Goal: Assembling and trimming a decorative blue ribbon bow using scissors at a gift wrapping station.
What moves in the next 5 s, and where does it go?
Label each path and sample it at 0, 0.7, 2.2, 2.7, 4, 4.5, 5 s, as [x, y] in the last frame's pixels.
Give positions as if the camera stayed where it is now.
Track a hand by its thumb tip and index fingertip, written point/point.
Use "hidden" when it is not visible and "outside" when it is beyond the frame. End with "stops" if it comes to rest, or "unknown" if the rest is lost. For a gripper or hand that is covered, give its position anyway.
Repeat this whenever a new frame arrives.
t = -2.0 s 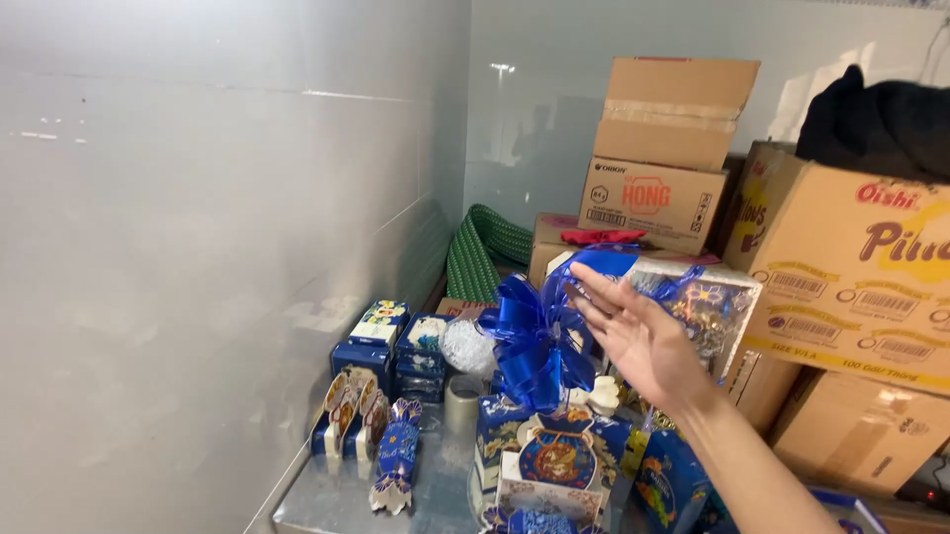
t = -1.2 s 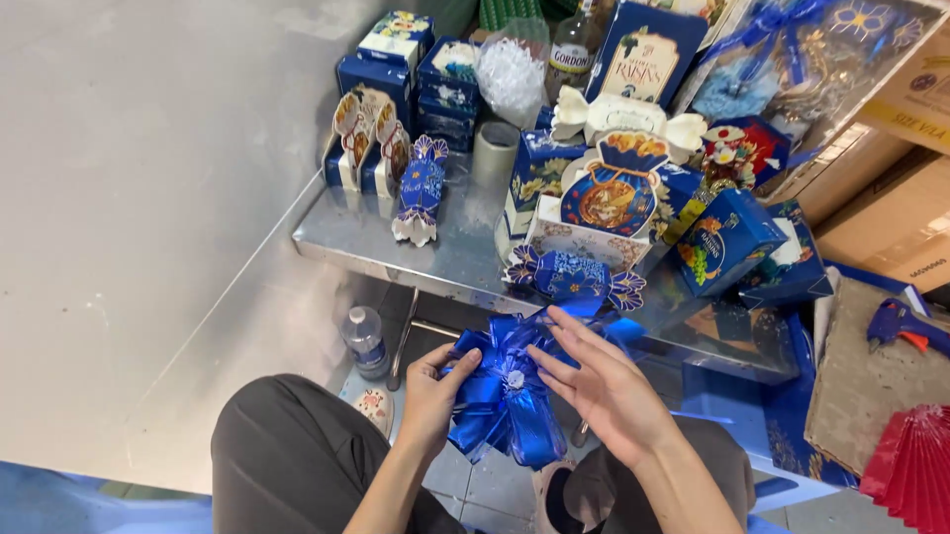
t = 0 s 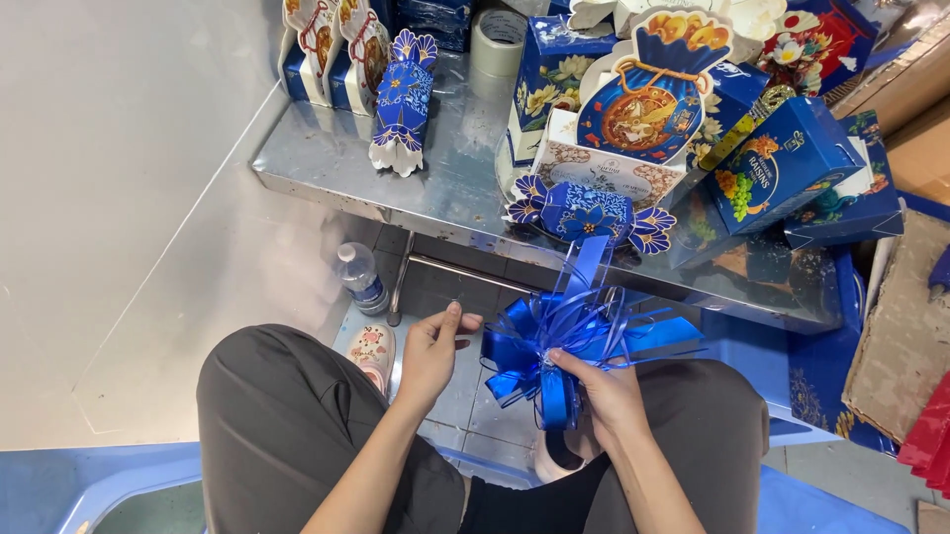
left hand: [458, 305]/[481, 325] [492, 328]/[495, 329] [523, 356]/[518, 338] [516, 348]/[514, 346] [501, 332]/[512, 341] [481, 320]/[493, 334] [478, 317]/[489, 333]
right hand: [550, 351]/[572, 325] [548, 348]/[580, 320] [543, 360]/[573, 333] [531, 357]/[564, 328] [530, 355]/[557, 339] [528, 359]/[563, 333] [533, 351]/[563, 324]

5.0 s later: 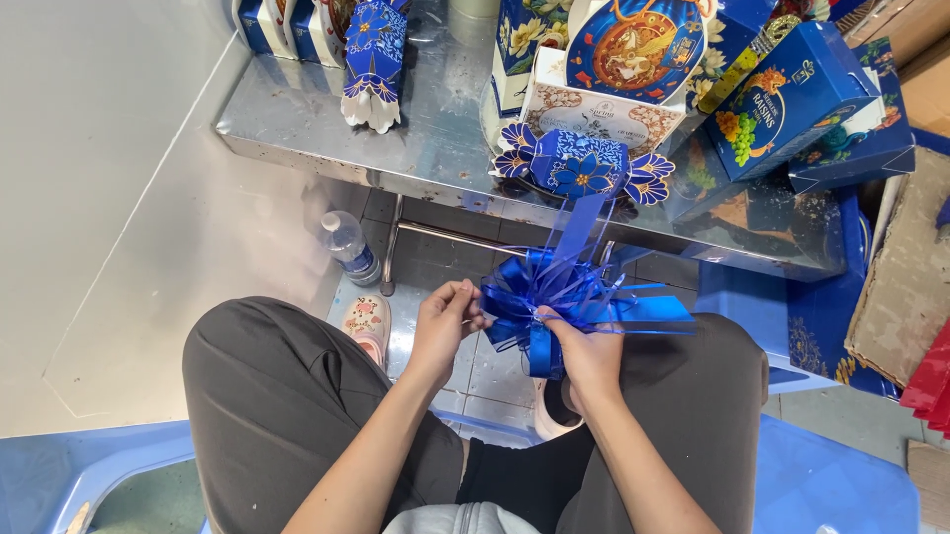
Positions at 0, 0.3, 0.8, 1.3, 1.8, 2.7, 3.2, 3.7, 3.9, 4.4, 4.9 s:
blue ribbon bow: [543, 304] [553, 304] [571, 302] [588, 291] [583, 291] [567, 294] [561, 296] [559, 297] [552, 298] [576, 294] [609, 295]
left hand: [469, 281]/[481, 296] [421, 261]/[434, 279] [296, 253]/[306, 265] [438, 280]/[441, 303] [536, 319]/[533, 311] [521, 305]/[525, 313] [532, 314]/[533, 307] [548, 338]/[549, 321] [550, 338]/[548, 334] [536, 327]/[524, 335] [550, 350]/[543, 323]
right hand: [526, 313]/[557, 283] [538, 311]/[573, 285] [570, 295]/[594, 299] [585, 285]/[613, 283] [572, 283]/[608, 288] [559, 297]/[579, 295] [551, 294]/[574, 291] [551, 294]/[564, 297] [550, 293]/[568, 299] [572, 289]/[590, 293] [613, 290]/[637, 293]

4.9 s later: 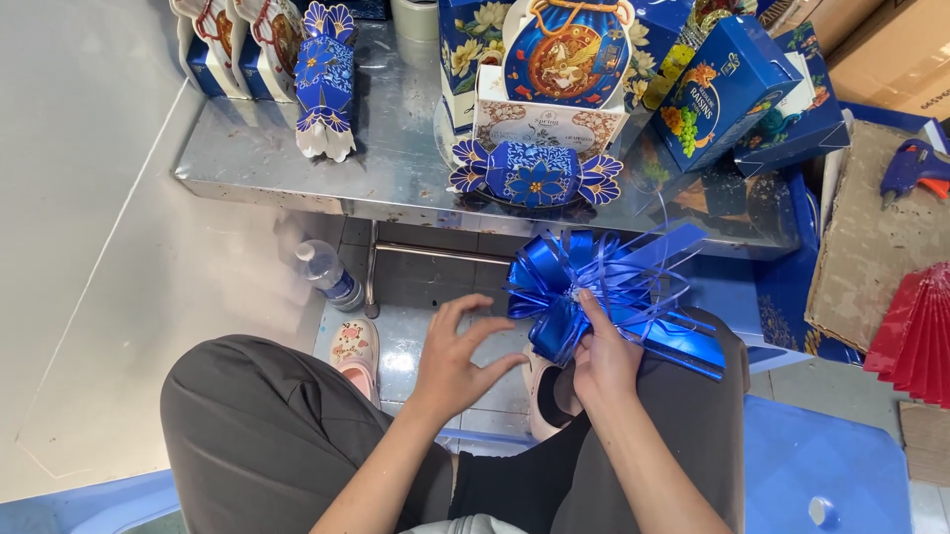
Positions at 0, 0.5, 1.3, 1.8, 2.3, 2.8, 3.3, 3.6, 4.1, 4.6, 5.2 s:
blue ribbon bow: [576, 294] [548, 296] [542, 301] [540, 302] [539, 297] [528, 298] [513, 299] [508, 302] [504, 300] [492, 300] [500, 304]
left hand: [523, 354]/[512, 328] [520, 341]/[507, 349] [535, 371]/[542, 357] [536, 354]/[527, 358] [465, 302]/[466, 328] [448, 295]/[444, 287] [498, 321]/[494, 320] [494, 322]/[488, 319] [491, 328]/[488, 317] stops
right hand: [577, 289]/[603, 289] [546, 289]/[583, 278] [534, 295]/[565, 290] [527, 296]/[559, 291] [539, 291]/[554, 288] [536, 294]/[546, 287] [507, 308]/[520, 292] [498, 315]/[514, 296] [496, 323]/[514, 301] [492, 322]/[501, 310] [499, 321]/[512, 304]

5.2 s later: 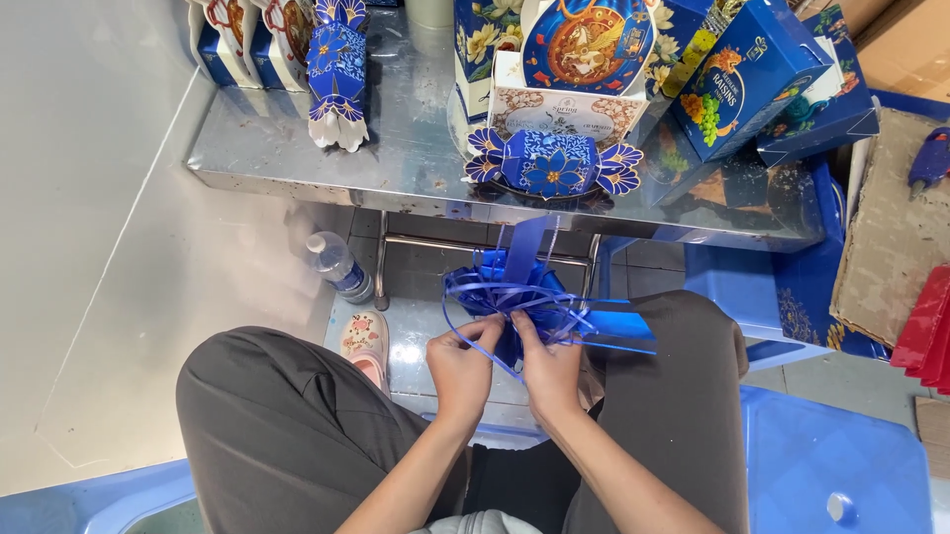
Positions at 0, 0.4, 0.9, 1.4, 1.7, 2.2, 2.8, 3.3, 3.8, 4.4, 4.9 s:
right hand: [514, 316]/[527, 299] [509, 330]/[513, 320] [507, 319]/[519, 299] [507, 309]/[521, 295] [502, 311]/[511, 305] [508, 305]/[525, 291] [518, 294]/[515, 294] [495, 300]/[516, 289] [507, 309]/[519, 305] [511, 306]/[519, 302] [492, 304]/[518, 299]

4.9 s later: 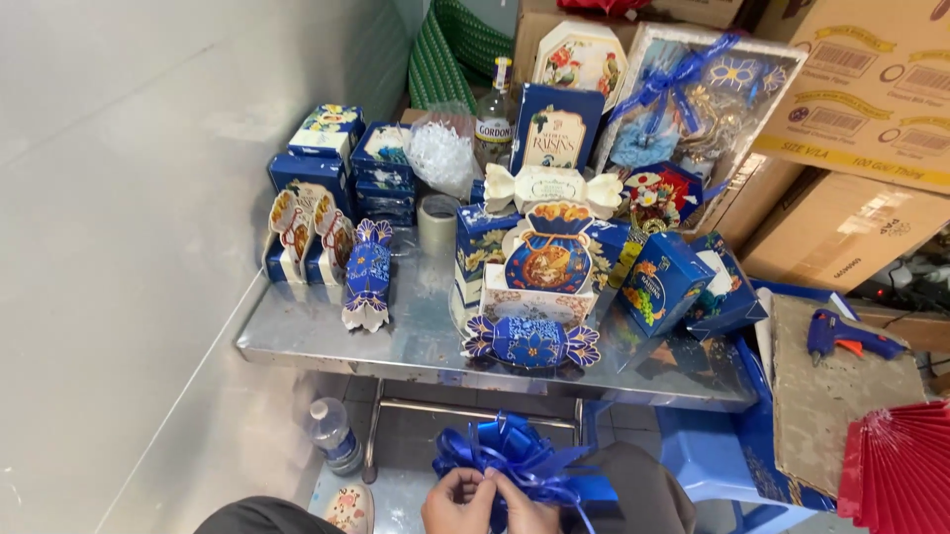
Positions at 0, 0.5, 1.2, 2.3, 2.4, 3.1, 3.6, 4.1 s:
blue ribbon bow: [502, 460] [478, 463] [454, 466] [447, 469] [449, 469] [443, 474] stops
red pleated paper fan: [901, 475] [901, 475] [901, 475] [854, 422] [846, 424] [823, 414] [824, 412] [839, 411]
worn cardboard sheet: [839, 398] [839, 398] [839, 398] [820, 371] [813, 371] [799, 371] [801, 366] [806, 371]
left hand: [489, 479]/[487, 488] [443, 460]/[431, 435] [431, 463]/[423, 447] [426, 464]/[416, 452] [427, 465]/[418, 452] [419, 470]/[413, 460] stops
right hand: [488, 466]/[512, 461] [480, 445]/[484, 435] outside [858, 450]/[882, 487] [856, 452]/[875, 489] [882, 490]/[882, 495] [871, 508]/[872, 496] [890, 473]/[892, 483]

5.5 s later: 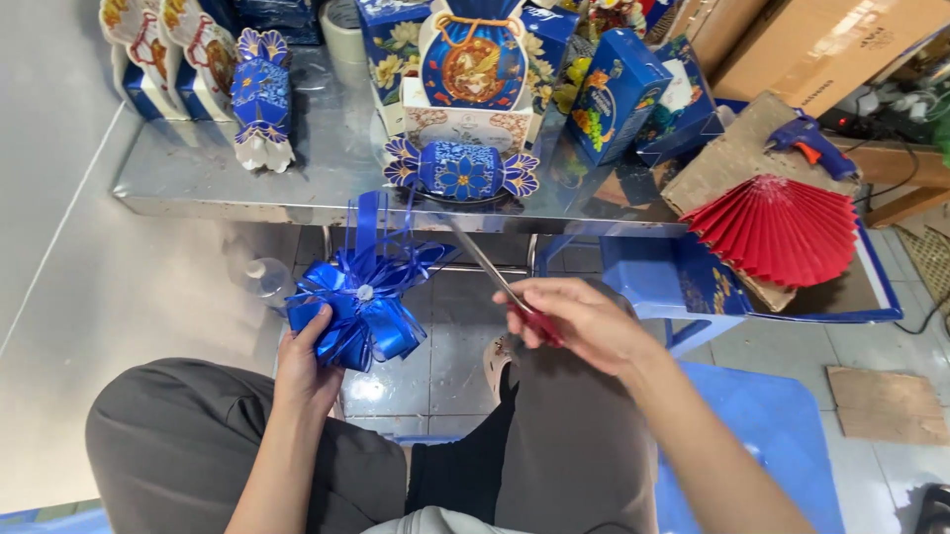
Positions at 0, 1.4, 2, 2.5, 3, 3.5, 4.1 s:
blue ribbon bow: [359, 301] [424, 334] [421, 303] [423, 303] [425, 295] [430, 305] [425, 316]
red-handled scissors: [517, 301] [461, 326] [474, 312] [468, 320] [447, 332] [447, 337] [442, 344]
left hand: [335, 301]/[326, 297] [397, 314]/[387, 287] [442, 358]/[437, 315] [424, 334]/[419, 317] [411, 333]/[401, 312] [415, 339]/[409, 313] [410, 349]/[411, 322]
right hand: [525, 305]/[497, 300] [435, 347]/[455, 317] [432, 337]/[458, 314] [437, 338]/[460, 311] [447, 359]/[453, 324] [447, 372]/[454, 327] [435, 386]/[447, 332]

